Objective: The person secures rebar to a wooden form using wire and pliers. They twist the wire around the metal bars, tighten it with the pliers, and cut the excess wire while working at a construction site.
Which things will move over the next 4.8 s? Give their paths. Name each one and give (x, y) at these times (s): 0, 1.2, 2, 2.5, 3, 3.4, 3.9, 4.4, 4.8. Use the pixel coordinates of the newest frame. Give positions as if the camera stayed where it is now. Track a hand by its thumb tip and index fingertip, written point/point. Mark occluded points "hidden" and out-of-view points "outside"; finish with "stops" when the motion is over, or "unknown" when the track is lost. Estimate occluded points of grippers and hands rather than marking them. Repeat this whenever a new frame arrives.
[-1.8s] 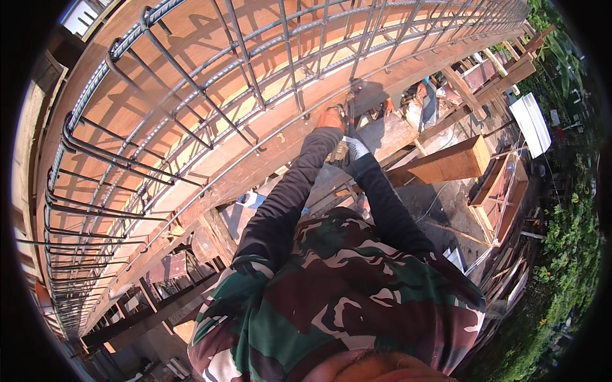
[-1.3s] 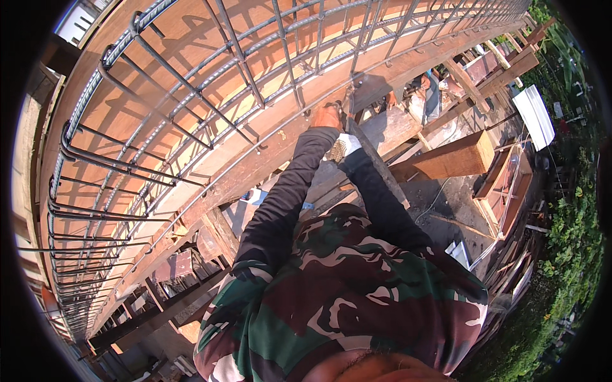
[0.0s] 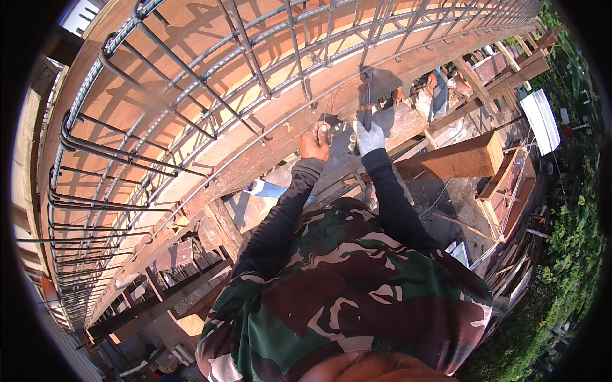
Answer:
metal pliers: (366, 107) (237, 188) (213, 191) stops
thin tie wire: hidden (146, 239) (173, 227) (236, 154) (279, 148) (280, 168) (279, 160) (289, 160) (288, 156)
left hand: (325, 126)/(328, 129) (154, 239)/(151, 232) (185, 233)/(184, 225) (252, 171)/(253, 167) (286, 163)/(290, 153) (274, 158)/(271, 153) (267, 158)/(265, 156) (282, 166)/(283, 156) (287, 164)/(288, 161)
right hand: (356, 122)/(357, 126) (261, 191)/(252, 167) (211, 206)/(203, 200) (240, 160)/(233, 158) (301, 156)/(299, 162) (284, 163)/(280, 161) (283, 152)/(279, 147) (296, 153)/(293, 151) (294, 150)/(293, 148)

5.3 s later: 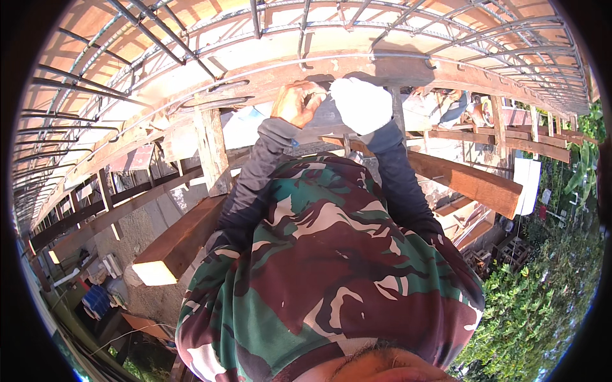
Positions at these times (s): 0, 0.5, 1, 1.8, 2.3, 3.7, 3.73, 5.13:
thin tie wire: (327, 93) (323, 91) (504, 242) (414, 202) hidden hidden hidden (390, 95)
left hand: (323, 98)/(322, 92) (317, 97)/(316, 94) (400, 100)/(402, 97) (532, 210)/(532, 186) (538, 215)/(539, 188) (537, 221)/(536, 192) (537, 221)/(536, 193) (512, 211)/(517, 198)
right hand: (341, 95)/(340, 89) (336, 99)/(335, 91) (509, 235)/(511, 219) (415, 194)/(420, 194) (403, 187)/(411, 179) (404, 185)/(409, 177) (403, 185)/(409, 177) (383, 91)/(383, 83)

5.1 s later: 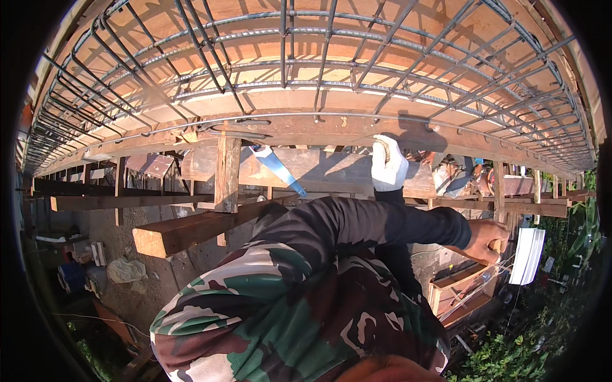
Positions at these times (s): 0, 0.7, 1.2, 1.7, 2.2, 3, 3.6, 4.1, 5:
thin tie wire: (384, 149) (342, 113) (317, 110) (314, 113) (314, 112) (315, 107) (315, 110) (319, 108) (315, 115)
left hand: (494, 261)/(499, 248) (496, 262)/(512, 238) (306, 131)/(303, 128) (317, 121)/(309, 117) (314, 121)/(313, 118) (311, 113)/(309, 108) (309, 112)/(306, 111) (322, 105)/(315, 104) (323, 114)/(320, 109)
right hand: (378, 146)/(379, 139) (343, 111)/(348, 108) (327, 103)/(329, 104) (330, 104)/(333, 104) (330, 108)/(332, 105) (326, 106)/(333, 104) (329, 101)/(333, 101) (324, 112)/(329, 108) (327, 128)/(327, 122)

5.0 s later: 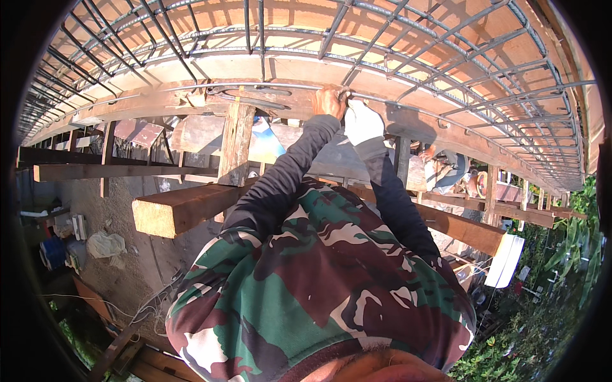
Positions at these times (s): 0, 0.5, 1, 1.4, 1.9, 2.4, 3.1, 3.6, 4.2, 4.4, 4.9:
metal pliers: (253, 97) (253, 97) (253, 97) (253, 97) (253, 97) (253, 97) (245, 105) (278, 118) (376, 123) (384, 117) (381, 103)
thin tie wire: (345, 95) (346, 97) (354, 94) (355, 93) (361, 101) (339, 95) (347, 115) (343, 94) (345, 103) (350, 106) (352, 99)
left hand: (346, 96)/(343, 90) (345, 108)/(351, 95) (353, 97)/(352, 91) (352, 95)/(352, 90) (354, 105)/(356, 102) (360, 114)/(362, 102) (335, 136)/(337, 127) (270, 121)/(290, 112) (342, 112)/(346, 116) (353, 114)/(360, 120) (364, 107)/(377, 111)
right hand: (350, 111)/(350, 104) (353, 106)/(354, 102) (362, 90)/(366, 90) (363, 90)/(366, 91) (362, 108)/(363, 106) (341, 90)/(345, 84) (266, 121)/(274, 112) (314, 166)/(314, 152) (388, 163)/(389, 146) (407, 153)/(409, 136) (412, 126)/(418, 111)

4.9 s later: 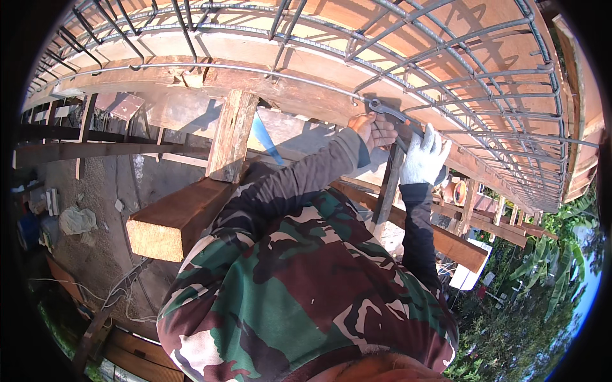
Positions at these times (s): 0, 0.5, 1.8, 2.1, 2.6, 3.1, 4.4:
metal pliers: (392, 115) (382, 111) (382, 117) (381, 139) (382, 132) (370, 138) (383, 132)
left hand: (371, 113)/(384, 120) (373, 109)/(390, 118) (386, 131)/(394, 105) (374, 133)/(386, 121) (372, 132)/(375, 128) (362, 130)/(365, 129) (375, 130)/(376, 127)
right hand: (415, 139)/(424, 127) (408, 137)/(413, 130) (398, 140)/(405, 126) (377, 150)/(374, 151) (371, 152)/(399, 136) (363, 152)/(374, 142) (382, 142)/(390, 134)

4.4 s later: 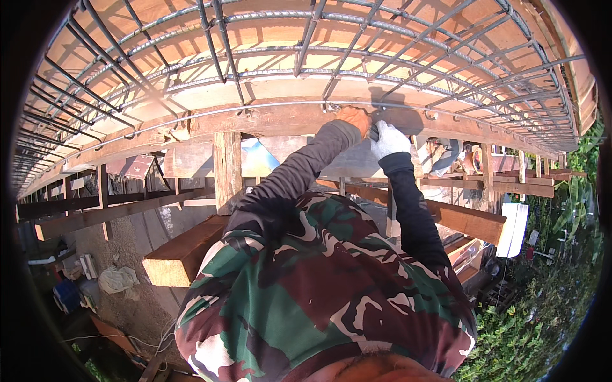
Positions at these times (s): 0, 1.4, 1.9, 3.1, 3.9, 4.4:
metal pliers: (369, 128) (363, 139) (362, 132) (359, 144) (335, 147) (345, 145)
left hand: (362, 128)/(363, 125) (357, 134)/(358, 130) (357, 134)/(362, 125) (346, 138)/(357, 115) (326, 133)/(339, 137) (338, 129)/(341, 138)
right hand: (373, 138)/(378, 128) (365, 151)/(367, 145) (369, 144)/(381, 137) (362, 161)/(359, 171) (343, 169)/(333, 185) (328, 180)/(344, 153)

